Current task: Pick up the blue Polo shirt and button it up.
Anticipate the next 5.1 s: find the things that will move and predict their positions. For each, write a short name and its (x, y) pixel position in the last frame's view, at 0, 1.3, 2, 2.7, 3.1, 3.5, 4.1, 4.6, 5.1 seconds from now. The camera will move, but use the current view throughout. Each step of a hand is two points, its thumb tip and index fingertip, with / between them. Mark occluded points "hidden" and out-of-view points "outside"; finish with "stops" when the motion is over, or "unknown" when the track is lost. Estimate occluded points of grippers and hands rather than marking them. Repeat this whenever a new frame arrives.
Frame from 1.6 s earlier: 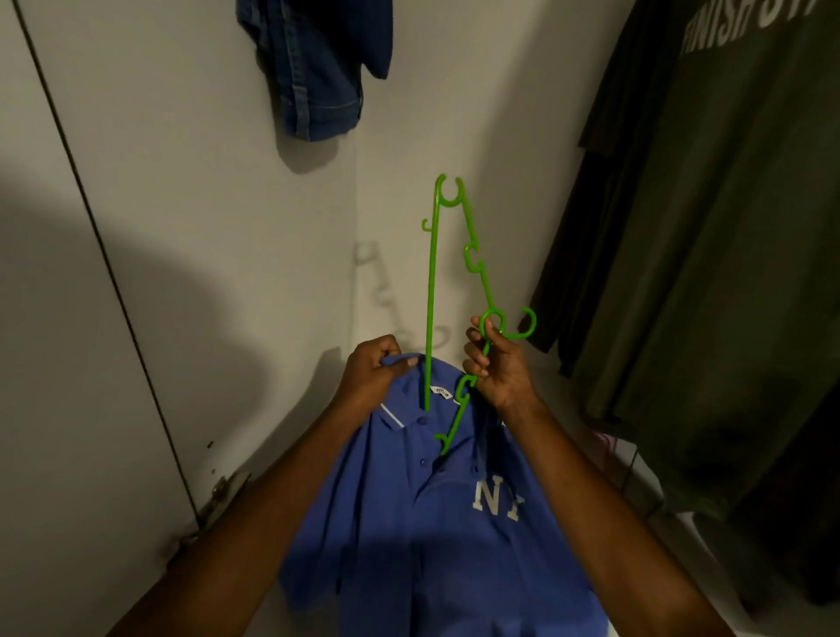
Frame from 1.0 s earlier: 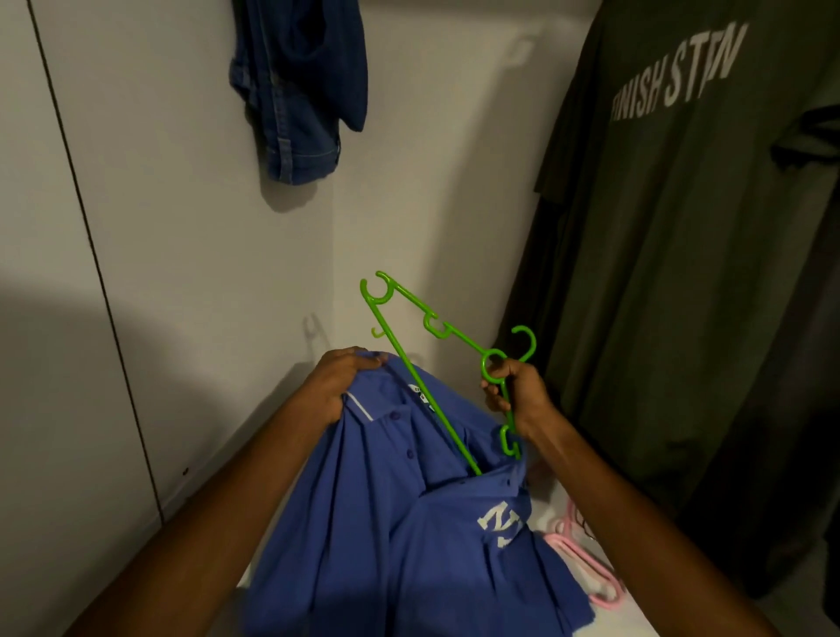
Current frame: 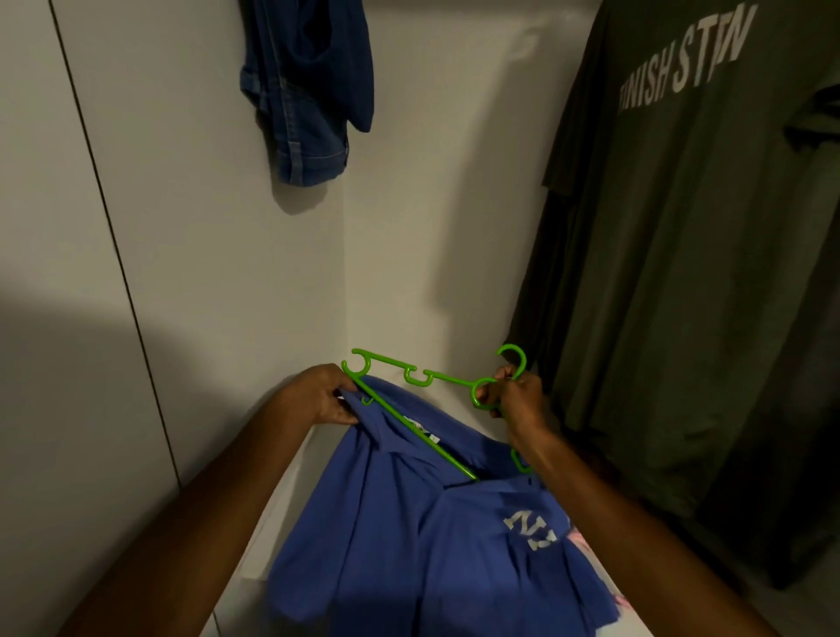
blue NY polo shirt: (440, 545) (437, 503) (437, 547) (439, 510) (439, 504) (439, 521) (445, 553) (437, 563) (444, 559)
green plastic hanger: (470, 397) (491, 376) (434, 402) (434, 353) (434, 343) (420, 365) (416, 411) (415, 427) (415, 427)
left hand: (351, 397)/(361, 391) (367, 301)/(359, 308) (419, 381)/(404, 399) (378, 369)/(384, 361) (370, 367)/(394, 343) (369, 394)/(379, 384) (374, 430)/(375, 425) (387, 472)/(386, 485) (439, 466)/(432, 462)
right hand: (493, 403)/(495, 380) (519, 383)/(523, 366) (443, 395)/(437, 393) (476, 404)/(476, 382) (495, 363)/(480, 332) (492, 366)/(489, 348) (484, 413)/(490, 416) (433, 465)/(462, 479) (472, 473)/(470, 471)

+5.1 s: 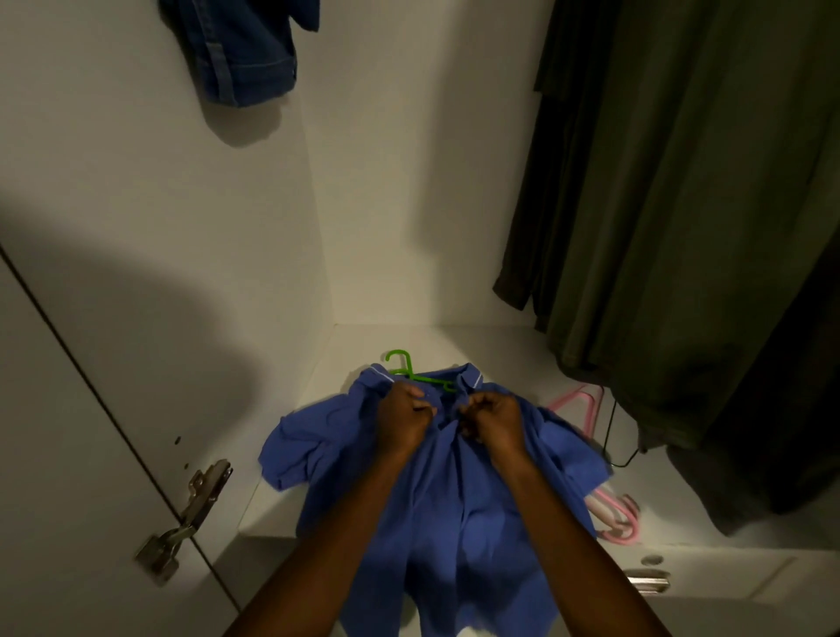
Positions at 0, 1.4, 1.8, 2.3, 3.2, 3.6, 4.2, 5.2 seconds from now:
left hand: (434, 411)/(426, 407) (432, 413)/(434, 406) (435, 416)/(433, 410) (432, 423)/(431, 413) (422, 395)/(424, 404) (436, 400)/(432, 400) (435, 402)/(434, 398) (425, 404)/(420, 389)
right hand: (468, 415)/(466, 414) (452, 416)/(455, 404) (441, 418)/(451, 412) (449, 423)/(455, 418) (462, 403)/(453, 412) (449, 408)/(452, 415) (452, 411)/(456, 423) (440, 408)/(436, 408)

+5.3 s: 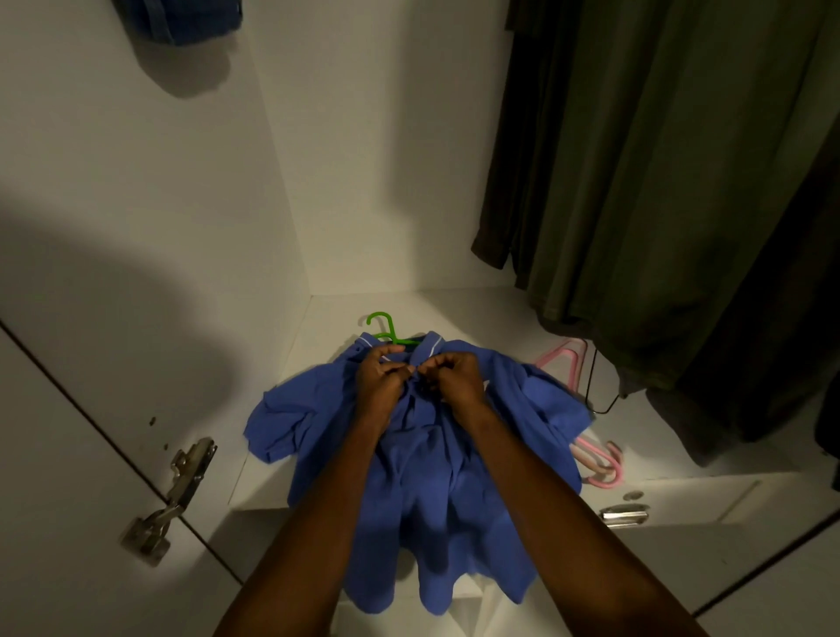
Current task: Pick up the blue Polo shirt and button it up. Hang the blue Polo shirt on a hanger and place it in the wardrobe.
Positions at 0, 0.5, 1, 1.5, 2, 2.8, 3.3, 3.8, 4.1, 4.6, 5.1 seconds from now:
blue NY polo shirt: (425, 464) (427, 464) (429, 455) (430, 447) (433, 444) (444, 580) (454, 615) (520, 584) (523, 554) (582, 439) (727, 93)
green plastic hanger: (391, 336) (391, 336) (393, 340) (400, 305) (405, 248) (454, 320) (444, 277) (489, 210) (563, 145) hidden hidden
left hand: (407, 370)/(402, 352) (409, 367)/(403, 361) (392, 347)/(369, 341) (401, 297)/(374, 296) (406, 238)/(359, 249) (443, 335)/(329, 357) (421, 326)/(387, 311) (338, 374)/(263, 364) (326, 264)/(239, 283) (325, 87)/(193, 106) outside
right hand: (426, 375)/(421, 376) (428, 371)/(424, 375) (456, 354)/(464, 341) (466, 328)/(466, 326) (471, 292)/(466, 268) (574, 355)/(561, 345) (591, 358)/(560, 310) (696, 272)/(665, 278) (801, 327)/(746, 279) outside unknown

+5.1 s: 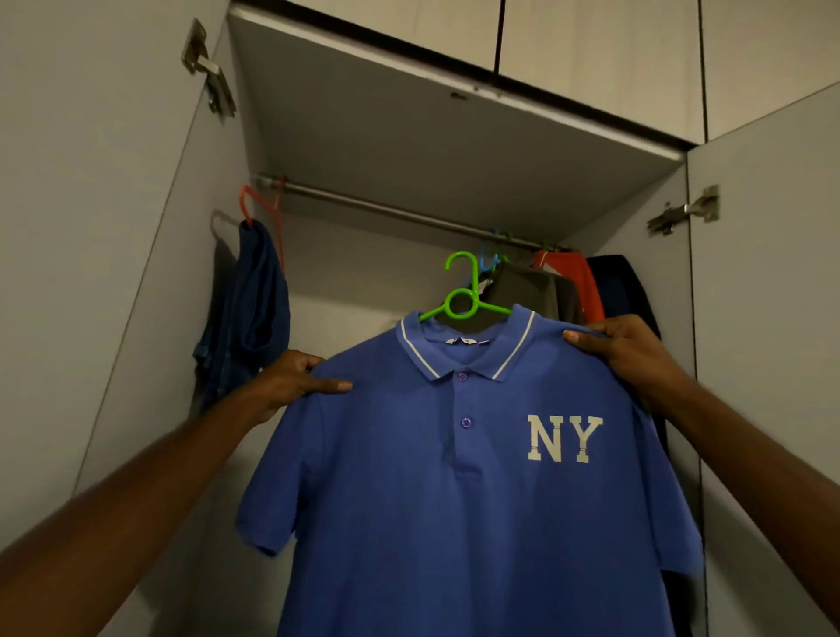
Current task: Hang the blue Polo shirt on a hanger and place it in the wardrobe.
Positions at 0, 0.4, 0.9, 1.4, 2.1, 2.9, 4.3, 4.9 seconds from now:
blue NY polo shirt: (472, 496) (484, 409) (478, 359) (481, 363) (466, 398) (440, 411) (455, 483) hidden
green plastic hanger: (461, 305) (466, 268) (460, 240) (453, 252) (450, 266) hidden hidden hidden
left hand: (351, 381)/(348, 376) (375, 320)/(378, 331) (405, 280)/(401, 289) (415, 296)/(412, 303) (437, 360)/(419, 357) (457, 556)/(437, 516) outside unknown
right hand: (569, 326)/(569, 349) (550, 271)/(559, 288) (529, 233)/(548, 247) (508, 246)/(525, 254) (498, 315)/(540, 286) (479, 590)/(482, 608) outside unknown

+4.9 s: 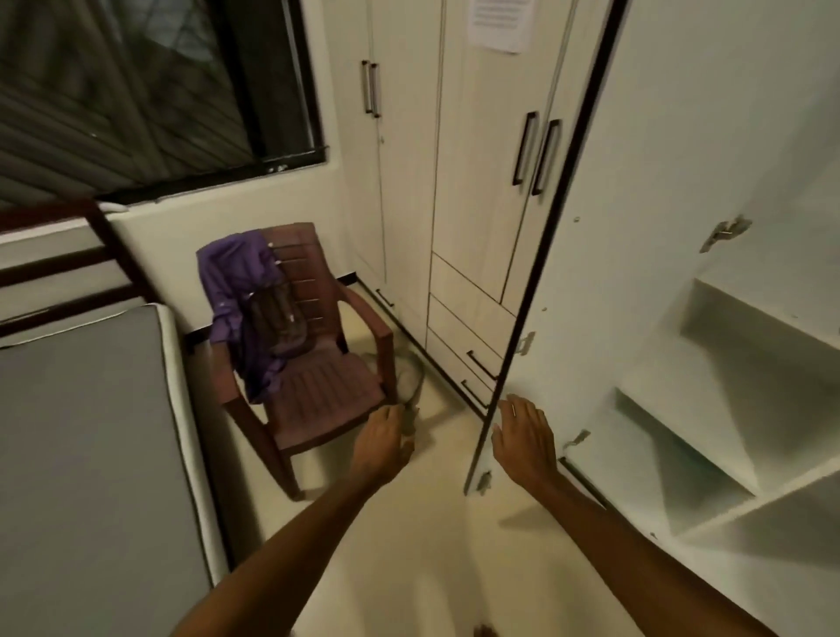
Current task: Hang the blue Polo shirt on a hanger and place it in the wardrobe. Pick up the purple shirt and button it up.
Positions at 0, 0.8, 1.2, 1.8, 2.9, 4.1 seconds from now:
purple button-up shirt: (249, 305) (249, 305) (249, 305) (243, 294) (260, 299) (387, 323)
left hand: (414, 443)/(402, 411) (297, 369)/(281, 358) (282, 335)/(268, 326) (274, 275)/(273, 269) (286, 244)/(288, 246) (355, 296)/(356, 294)
right hand: (498, 434)/(503, 412) (350, 357)/(356, 343) (326, 323)/(333, 314) (288, 288)/(294, 284) (299, 303)/(307, 301) (397, 252)/(392, 256)

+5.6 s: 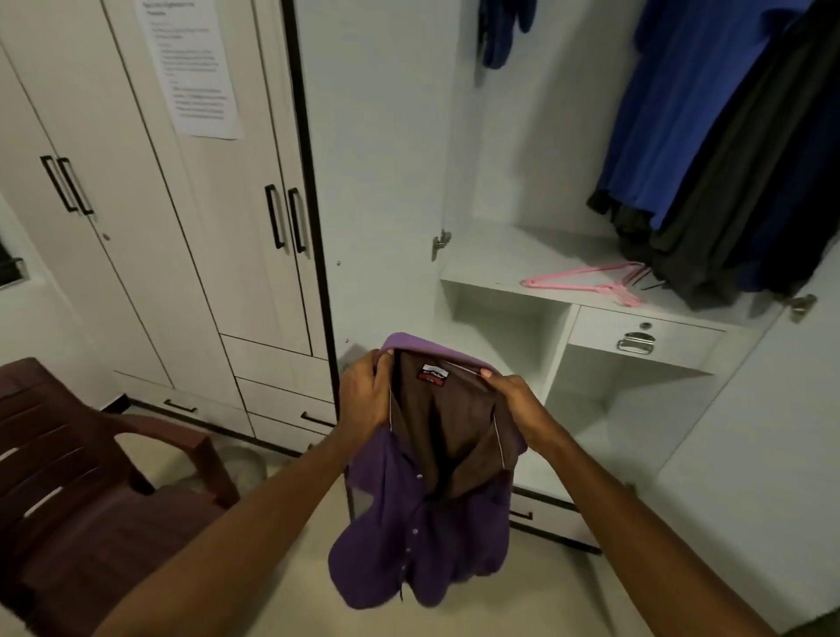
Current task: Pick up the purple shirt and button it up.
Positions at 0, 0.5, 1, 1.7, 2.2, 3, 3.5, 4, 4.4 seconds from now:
purple button-up shirt: (430, 486) (534, 411) (534, 307) (535, 276) (527, 302) (529, 291) stops
left hand: (386, 350)/(393, 372) (467, 265)/(465, 283) (506, 191)/(505, 193) (522, 169)/(518, 165) (525, 233)/(514, 228) (524, 274)/(527, 271) (533, 262)/(531, 261) stops
right hand: (477, 372)/(471, 397) (578, 320)/(572, 319) (606, 216)/(611, 221) (592, 182)/(600, 192) (562, 228)/(568, 240) (548, 270)/(548, 272) (545, 260)/(554, 258) (537, 271)/(535, 264) (540, 267)/(534, 262)

